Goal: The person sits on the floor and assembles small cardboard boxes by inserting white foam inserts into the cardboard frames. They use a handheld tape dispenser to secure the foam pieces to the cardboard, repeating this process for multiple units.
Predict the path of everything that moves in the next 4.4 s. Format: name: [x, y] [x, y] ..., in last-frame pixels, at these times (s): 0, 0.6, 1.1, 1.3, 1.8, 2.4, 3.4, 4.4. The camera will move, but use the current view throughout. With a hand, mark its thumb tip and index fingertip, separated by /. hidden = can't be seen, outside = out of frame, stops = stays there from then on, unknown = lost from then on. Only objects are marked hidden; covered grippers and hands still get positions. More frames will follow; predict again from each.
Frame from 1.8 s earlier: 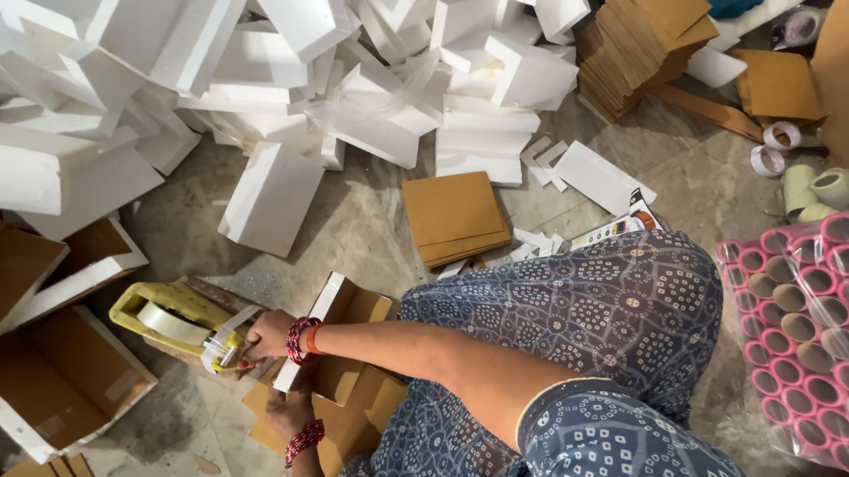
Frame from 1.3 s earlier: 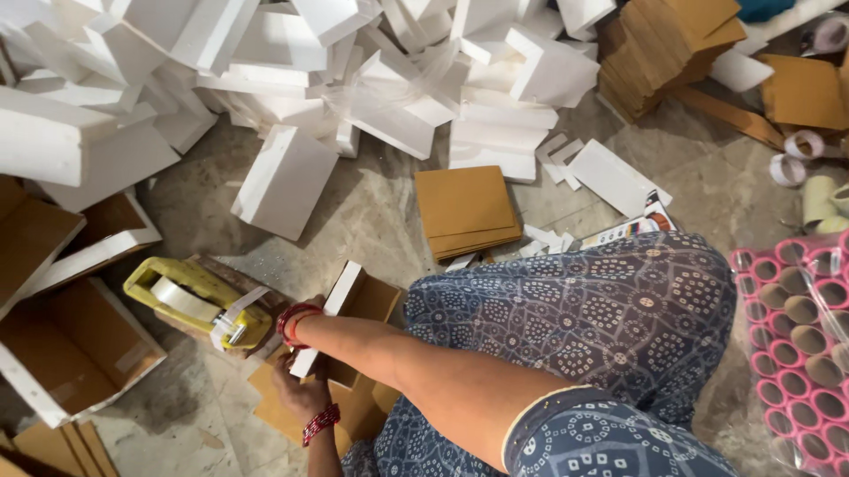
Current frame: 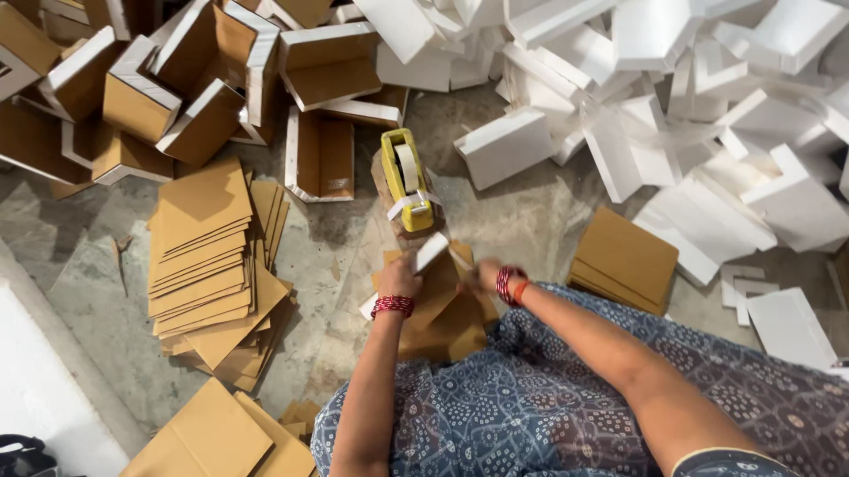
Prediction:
cardboard-covered foam corner piece: [424, 278] [417, 279] [417, 280] [419, 281] [421, 282] [421, 280] [437, 272] [481, 261]
left hand: [415, 275]/[417, 255] [415, 268]/[422, 252] [415, 270]/[421, 253] [417, 273]/[424, 254] [417, 272]/[424, 255] [422, 270]/[424, 252] [407, 274]/[398, 258] [446, 268]/[442, 248]
right hand: [455, 270]/[465, 269] [414, 194]/[422, 200] [458, 274]/[456, 274] [449, 285]/[451, 281] [455, 239]/[452, 246] [426, 259]/[437, 257] [465, 255]/[456, 232] [453, 280]/[450, 283]

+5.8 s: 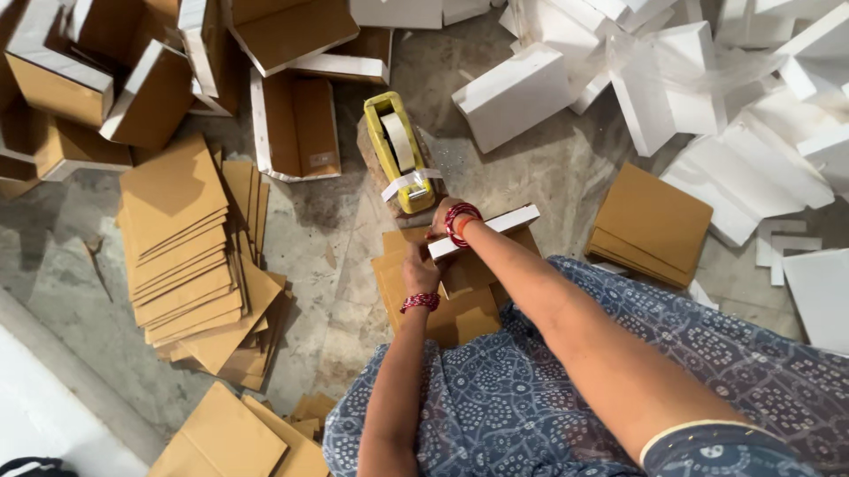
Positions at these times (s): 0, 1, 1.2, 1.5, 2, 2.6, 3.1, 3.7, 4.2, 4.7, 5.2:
cardboard-covered foam corner piece: [486, 246] [511, 308] hidden hidden hidden hidden hidden hidden hidden hidden hidden
white L-shaped foam insert: [513, 98] [513, 98] [513, 98] [504, 94] [525, 209] [526, 250] [518, 257] [456, 297] [431, 303] [431, 298] [437, 273]
creased brown cardboard sheet: [455, 302] [455, 302] [455, 302] [455, 302] [455, 302] [455, 302] [455, 302] [417, 281] [402, 271] [402, 256] [475, 308]
left hand: [451, 253]/[429, 244] [410, 285]/[406, 254] [417, 274]/[390, 232] [426, 285]/[397, 228] [427, 287]/[398, 227] [420, 291]/[401, 236] [421, 296]/[399, 254] [396, 247]/[388, 240] [398, 243]/[391, 237] [421, 263]/[409, 262] [407, 273]/[408, 248]
right hand: [430, 234]/[441, 229] [469, 197]/[466, 192] outside [509, 104]/[488, 78] [527, 208]/[525, 187] [544, 266]/[544, 235] [536, 263]/[528, 215] [488, 258]/[471, 259] [464, 267]/[446, 263] [450, 246]/[428, 222] [458, 238]/[444, 215]

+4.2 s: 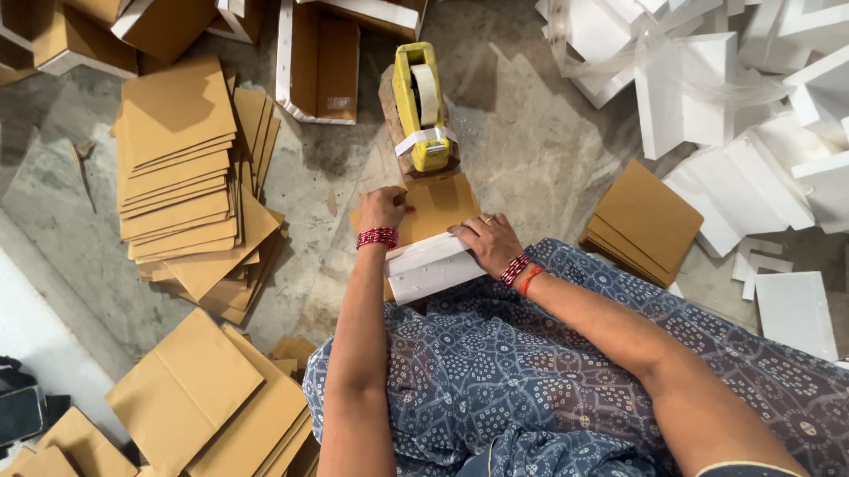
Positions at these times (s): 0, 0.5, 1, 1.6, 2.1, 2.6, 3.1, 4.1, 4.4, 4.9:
white L-shaped foam insert: [435, 265] [433, 262] [440, 239] [445, 230] [445, 232] [442, 215] [441, 211] [433, 218] stops
small brown cardboard sheet: [647, 216] [647, 216] [647, 216] [651, 206] [641, 214] [465, 245] [454, 243] [453, 242] [449, 238] [445, 246]
creased brown cardboard sheet: [424, 219] [418, 209] [433, 269] [458, 252] [455, 260] hidden hidden hidden hidden hidden
left hand: [409, 204]/[403, 197] [429, 227]/[417, 225] [412, 235]/[418, 211] [411, 228]/[413, 203] [414, 229]/[417, 206] [417, 231]/[421, 204] [430, 227]/[437, 197] [424, 225]/[431, 206] stops
right hand: [472, 237]/[455, 230] [461, 215]/[444, 187] [468, 210]/[459, 185] [637, 231]/[659, 180] [643, 223]/[660, 193] [451, 229]/[454, 231] [457, 219]/[451, 215] [464, 212]/[453, 183] [460, 217]/[459, 188] [456, 219]/[455, 197]

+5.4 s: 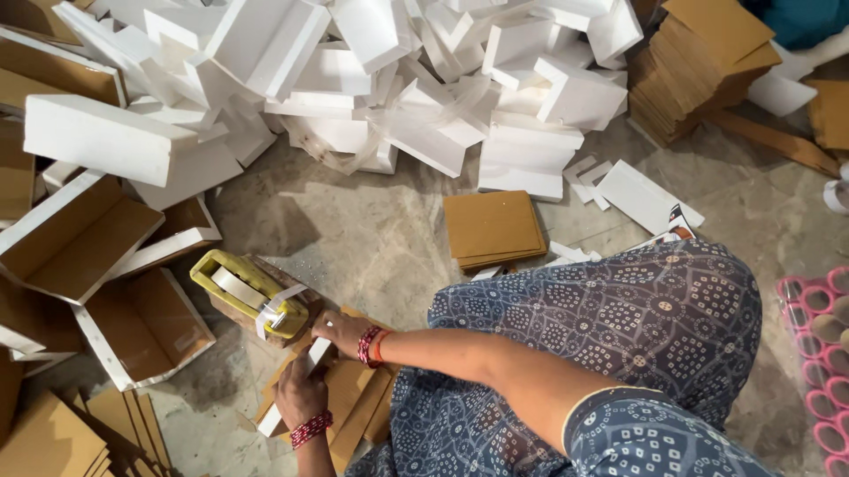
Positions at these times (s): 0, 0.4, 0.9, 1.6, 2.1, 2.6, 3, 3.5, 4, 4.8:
white L-shaped foam insert: [299, 380] [304, 389] [304, 384] [298, 378] [314, 378] [305, 384] [315, 376] [316, 371] [313, 368] [350, 311]
small brown cardboard sheet: [334, 388] [342, 389] [341, 386] [333, 395] [346, 388] [338, 388] [348, 378] [347, 378] [338, 387] [364, 344]
left hand: [319, 369]/[310, 348] [326, 374]/[310, 355] [320, 378]/[310, 357] [307, 377]/[302, 355] [327, 376]/[314, 360] [323, 378]/[312, 360] [325, 377]/[314, 358] [326, 369]/[315, 352] [299, 404]/[283, 394] [337, 349]/[317, 341]
right hand: [336, 349]/[316, 335] [273, 312]/[281, 303] [269, 314]/[282, 310] [349, 363]/[352, 358] [355, 345]/[360, 334] [320, 314]/[321, 314] [319, 335]/[325, 324] [346, 322]/[344, 310] [353, 339]/[337, 329] [315, 333]/[321, 330]

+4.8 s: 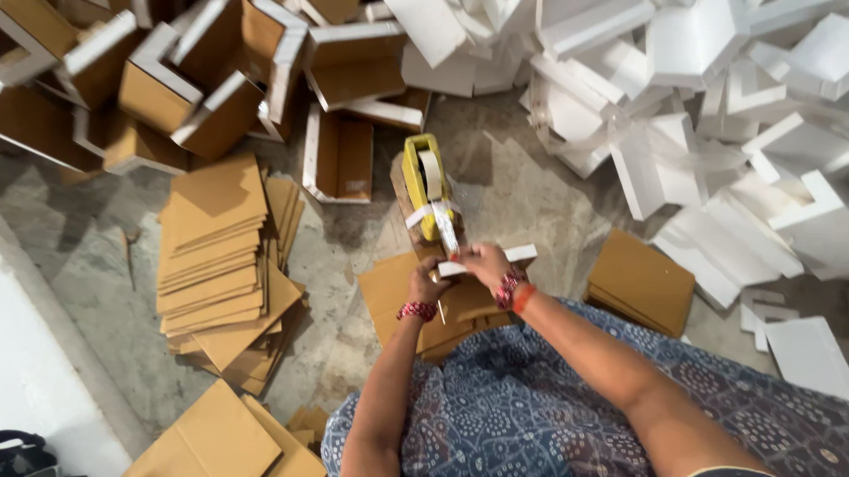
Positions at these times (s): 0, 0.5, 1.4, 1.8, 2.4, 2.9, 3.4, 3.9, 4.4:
white L-shaped foam insert: [487, 261] [491, 266] [489, 277] [495, 276] [493, 278] [441, 276] [415, 286] stops
small brown cardboard sheet: [478, 294] [503, 289] [480, 307] [480, 306] [482, 309] [460, 297] hidden hidden hidden
left hand: [455, 280]/[446, 262] [456, 288]/[453, 265] [449, 296]/[447, 281] [456, 293]/[445, 267] [460, 292]/[442, 271] [448, 274]/[435, 252] [435, 284]/[441, 261] [440, 285]/[444, 267] [442, 282]/[444, 268]
right hand: [453, 255]/[457, 257] [463, 293]/[459, 292] [440, 250]/[444, 255] [461, 268]/[469, 269] [487, 289]/[487, 272] [474, 306]/[483, 302] [437, 208]/[446, 214] [462, 304]/[465, 309] [455, 295]/[455, 298]

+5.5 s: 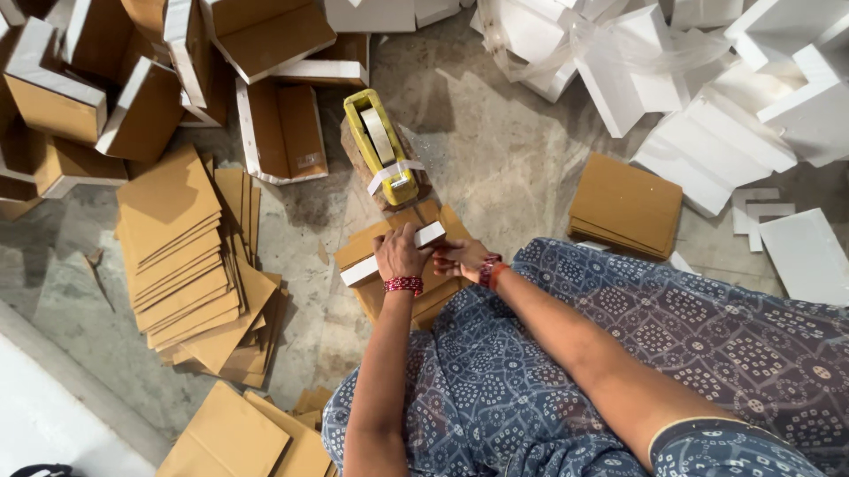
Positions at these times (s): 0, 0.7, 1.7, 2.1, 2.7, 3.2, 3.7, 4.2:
white L-shaped foam insert: [393, 253] [390, 258] [396, 261] [386, 257] [424, 226] [453, 214] [464, 216] [461, 219]
left hand: [432, 246]/[417, 233] [431, 249]/[412, 238] [434, 253]/[420, 241] [417, 248]/[409, 234] [405, 243]/[392, 226] [426, 242]/[406, 215] [425, 246]/[423, 221] [434, 243]/[422, 232]
right hand: [444, 251]/[440, 250] [401, 193]/[399, 198] [432, 225]/[432, 213] [428, 235]/[422, 227] [448, 206]/[433, 190] [405, 189]/[409, 188] [441, 253]/[436, 254] [439, 255]/[448, 255]

